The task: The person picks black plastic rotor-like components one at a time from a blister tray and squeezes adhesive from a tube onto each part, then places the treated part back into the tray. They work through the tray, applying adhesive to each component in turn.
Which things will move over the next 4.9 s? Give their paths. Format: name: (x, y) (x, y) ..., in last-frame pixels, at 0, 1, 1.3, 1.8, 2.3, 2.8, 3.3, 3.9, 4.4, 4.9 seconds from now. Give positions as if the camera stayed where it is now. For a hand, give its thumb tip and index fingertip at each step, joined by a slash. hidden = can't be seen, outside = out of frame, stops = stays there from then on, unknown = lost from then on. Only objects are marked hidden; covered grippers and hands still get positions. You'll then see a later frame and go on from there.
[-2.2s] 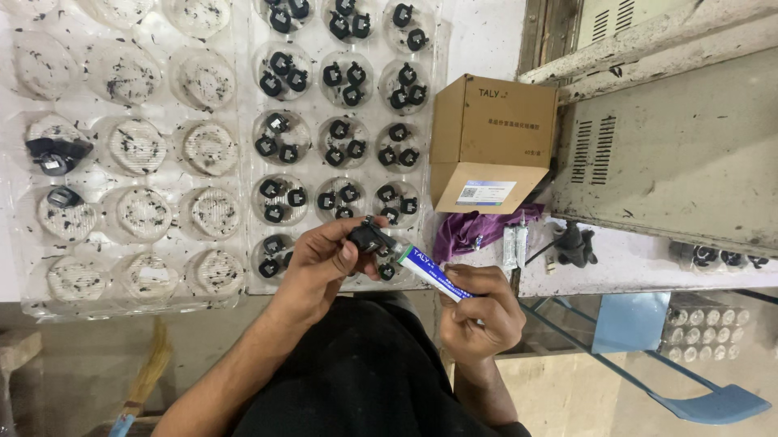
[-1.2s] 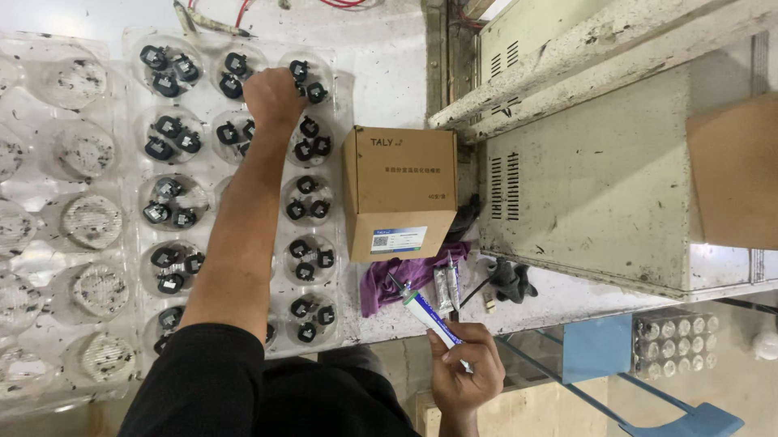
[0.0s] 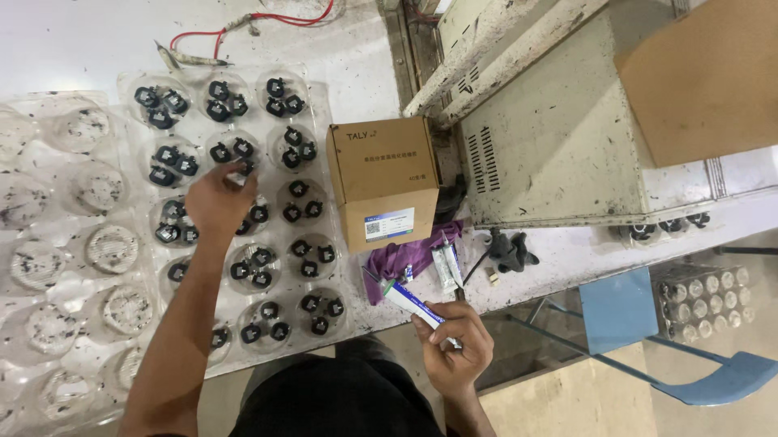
blue and white adhesive tube: (416, 307) (238, 231) (152, 169) (123, 181) (228, 116) (310, 128) (341, 256) (382, 283) stops
clear plastic blister tray: (46, 261) (79, 246) (73, 264) (73, 281) (142, 214) (258, 205) (250, 211) (258, 206) stops
black plastic rotor component: outside outside outside outside (18, 284) (183, 261) (184, 264) (205, 262) (208, 259) (211, 258)
left hand: (253, 179)/(241, 167) (89, 399)/(84, 403) (81, 419)/(69, 422) outside (131, 392)/(107, 386) (259, 362)/(255, 356) (164, 356)/(160, 346) (192, 339)/(189, 331) (194, 338)/(188, 323) (193, 337)/(190, 323)
right hand: (416, 318)/(438, 335) (227, 253)/(233, 243) (149, 176)/(141, 157) (138, 174)/(121, 162) (241, 116)/(230, 102) (326, 132)/(320, 114) (336, 260)/(336, 245) (372, 286)/(386, 275) stops

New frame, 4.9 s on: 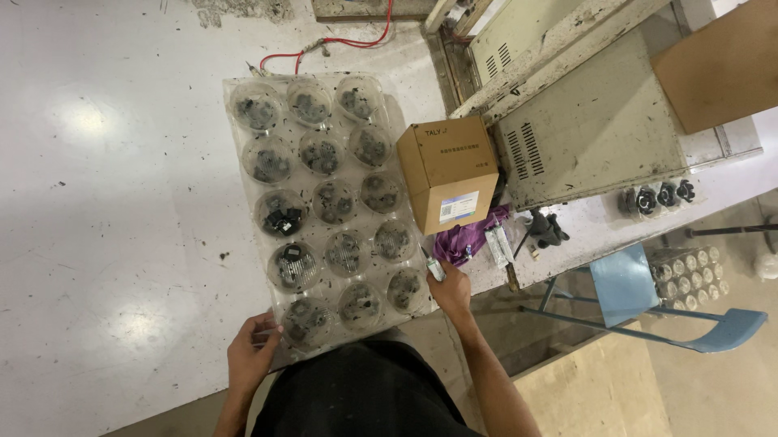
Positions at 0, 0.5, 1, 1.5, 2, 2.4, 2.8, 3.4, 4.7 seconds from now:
blue and white adhesive tube: (435, 269) (432, 257) (397, 272) (410, 229) (385, 209) (387, 220) (389, 226) (391, 236) (394, 237)
black plastic rotor component: hidden hidden (286, 217) (278, 178) (312, 189) (323, 205) (328, 211) (330, 220) (333, 235)
left hand: (279, 327)/(271, 316) (266, 272)/(254, 259) (271, 228)/(284, 209) (296, 188)/(278, 166) (312, 200)/(305, 170) (326, 218)/(317, 189) (329, 227)/(321, 197) (334, 236)/(324, 204) (332, 243)/(328, 221)
right hand: (429, 272)/(437, 259) (423, 265)/(424, 259) (396, 277)/(391, 259) (412, 238)/(424, 230) (401, 219)/(410, 221) (399, 227)/(412, 232) (401, 231)/(415, 237) (409, 242)/(419, 251) (404, 245)/(422, 254)

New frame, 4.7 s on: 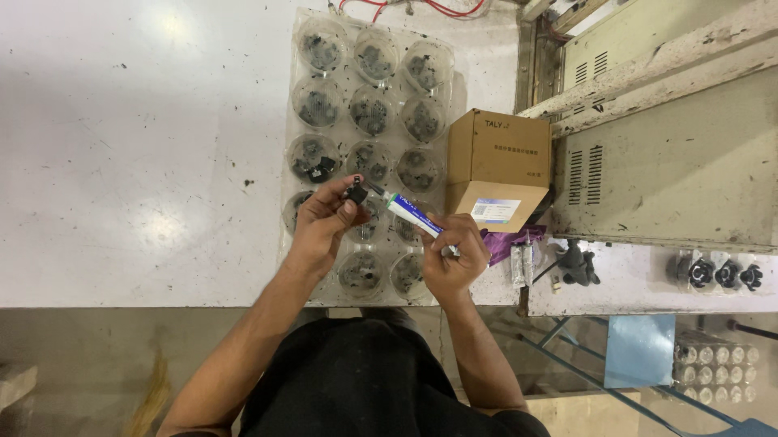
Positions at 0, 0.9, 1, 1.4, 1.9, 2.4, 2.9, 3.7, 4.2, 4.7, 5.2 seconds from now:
blue and white adhesive tube: (416, 217) (412, 225) (412, 225) (432, 222) (426, 234) (418, 237) (416, 232) (408, 231) (405, 220) stops
black plastic rotor component: (355, 193) (357, 195) (358, 195) (308, 139) (310, 148) stops
black plastic rotor component: (321, 169) (321, 169) (321, 169) (321, 169) (321, 169) (325, 164) (311, 161) (344, 182) (348, 179) stops
left hand: (353, 203)/(356, 181) (348, 204)/(365, 192) (347, 204)/(365, 193) (311, 157)/(302, 138) (294, 160)/(297, 143) (329, 179)/(306, 166) (324, 175)/(314, 147) (346, 199)/(348, 164) (352, 199)/(354, 162) stops
right hand: (424, 229)/(439, 244) (426, 234)/(435, 250) (427, 236)/(437, 251) (432, 231)/(453, 246) (427, 242)/(447, 257) (420, 246)/(437, 260) (418, 243)/(440, 257) (417, 241)/(433, 261) (423, 231)/(429, 247) (424, 231)/(433, 250) (418, 229)/(429, 250)

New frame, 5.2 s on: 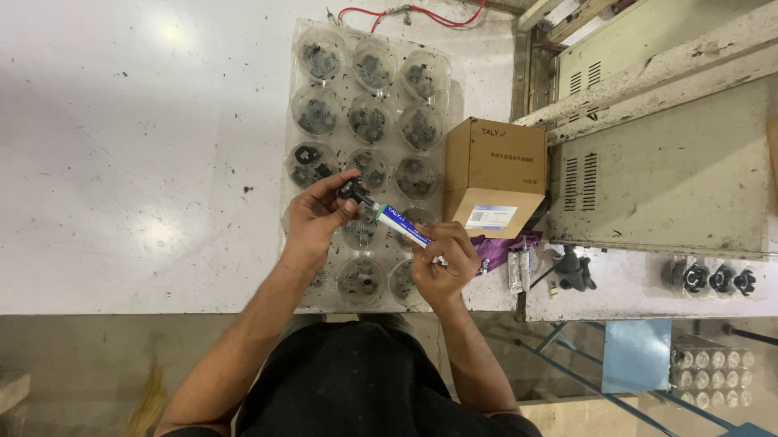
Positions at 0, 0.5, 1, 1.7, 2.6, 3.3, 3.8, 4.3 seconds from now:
blue and white adhesive tube: (405, 227) (413, 233) (414, 238) (430, 233) (430, 242) (442, 249) (419, 263) (411, 264)
black plastic rotor component: (351, 189) (363, 205) (359, 210) (292, 152) (304, 173) stops
black plastic rotor component: hidden (322, 171) (322, 171) (322, 171) (322, 171) (317, 147) (329, 221) (342, 222)
left hand: (356, 204)/(354, 175) (356, 213)/(365, 194) (352, 215)/(367, 201) (300, 162)/(283, 142) (315, 184)/(293, 176) (329, 146)/(319, 145) (343, 237)/(337, 201) (349, 233)/(349, 202)
right hand: (417, 235)/(428, 256) (420, 239)/(435, 261) (422, 244)/(438, 268) (432, 244)/(456, 265) (430, 251)/(452, 268) (445, 262)/(462, 270) (420, 274)/(446, 286) (411, 270)/(432, 287)

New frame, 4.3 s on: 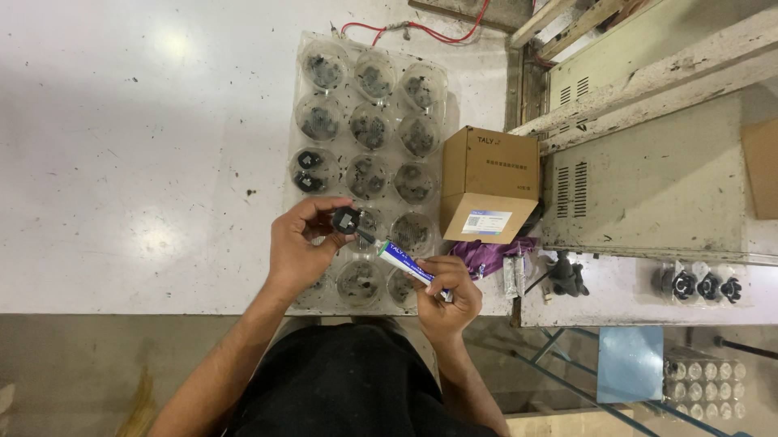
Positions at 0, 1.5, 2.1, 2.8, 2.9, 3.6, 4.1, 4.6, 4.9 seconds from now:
blue and white adhesive tube: (410, 265) (413, 263) (412, 257) (417, 259) (417, 259) (430, 248) (443, 265) (433, 262) (426, 260)
black plastic rotor component: (345, 220) (355, 219) (362, 222) (370, 231) (368, 231) (323, 189) (323, 169) (329, 173) (329, 173)
left hand: (350, 233)/(350, 203) (358, 237)/(360, 203) (362, 233)/(362, 207) (362, 239)/(374, 223) (360, 238)/(373, 224) (333, 203)/(324, 182) (322, 175)/(322, 160) (314, 192)/(304, 179) (321, 220)/(309, 210)
right hand: (410, 270)/(431, 286) (415, 267)/(433, 288) (416, 264)/(437, 284) (419, 265)/(440, 289) (418, 266)/(440, 289) (430, 257)/(452, 280) (441, 273)/(461, 293) (433, 270)/(451, 290) (426, 270)/(444, 288)

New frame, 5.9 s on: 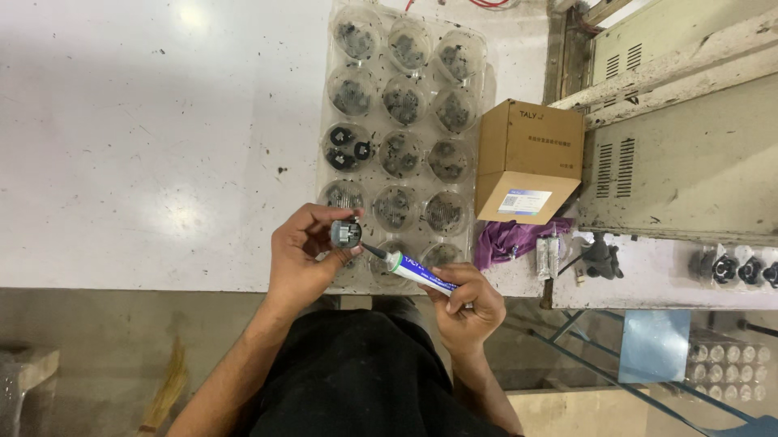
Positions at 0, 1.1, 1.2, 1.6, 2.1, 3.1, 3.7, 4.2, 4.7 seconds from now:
blue and white adhesive tube: (422, 274) (421, 267) (421, 267) (422, 266) (423, 247) (415, 200) (420, 210) (455, 239) (511, 290)
black plastic rotor component: (346, 233) (353, 223) (354, 222) (353, 219) (360, 215) (369, 177) (370, 182) (337, 198) (339, 195)
left hand: (358, 244)/(350, 215) (357, 241)/(358, 207) (359, 240)/(357, 205) (360, 237)/(358, 205) (363, 231)/(361, 202) (361, 180)/(372, 171) (359, 188)/(374, 183) (330, 211)/(333, 188) (392, 228)/(396, 205)
right hand: (424, 282)/(451, 305) (429, 273)/(446, 296) (429, 272)/(447, 294) (432, 274)/(447, 295) (427, 256)/(446, 277) (422, 211)/(437, 226) (425, 218)/(441, 235) (454, 248)/(469, 265) (510, 301)/(521, 320)

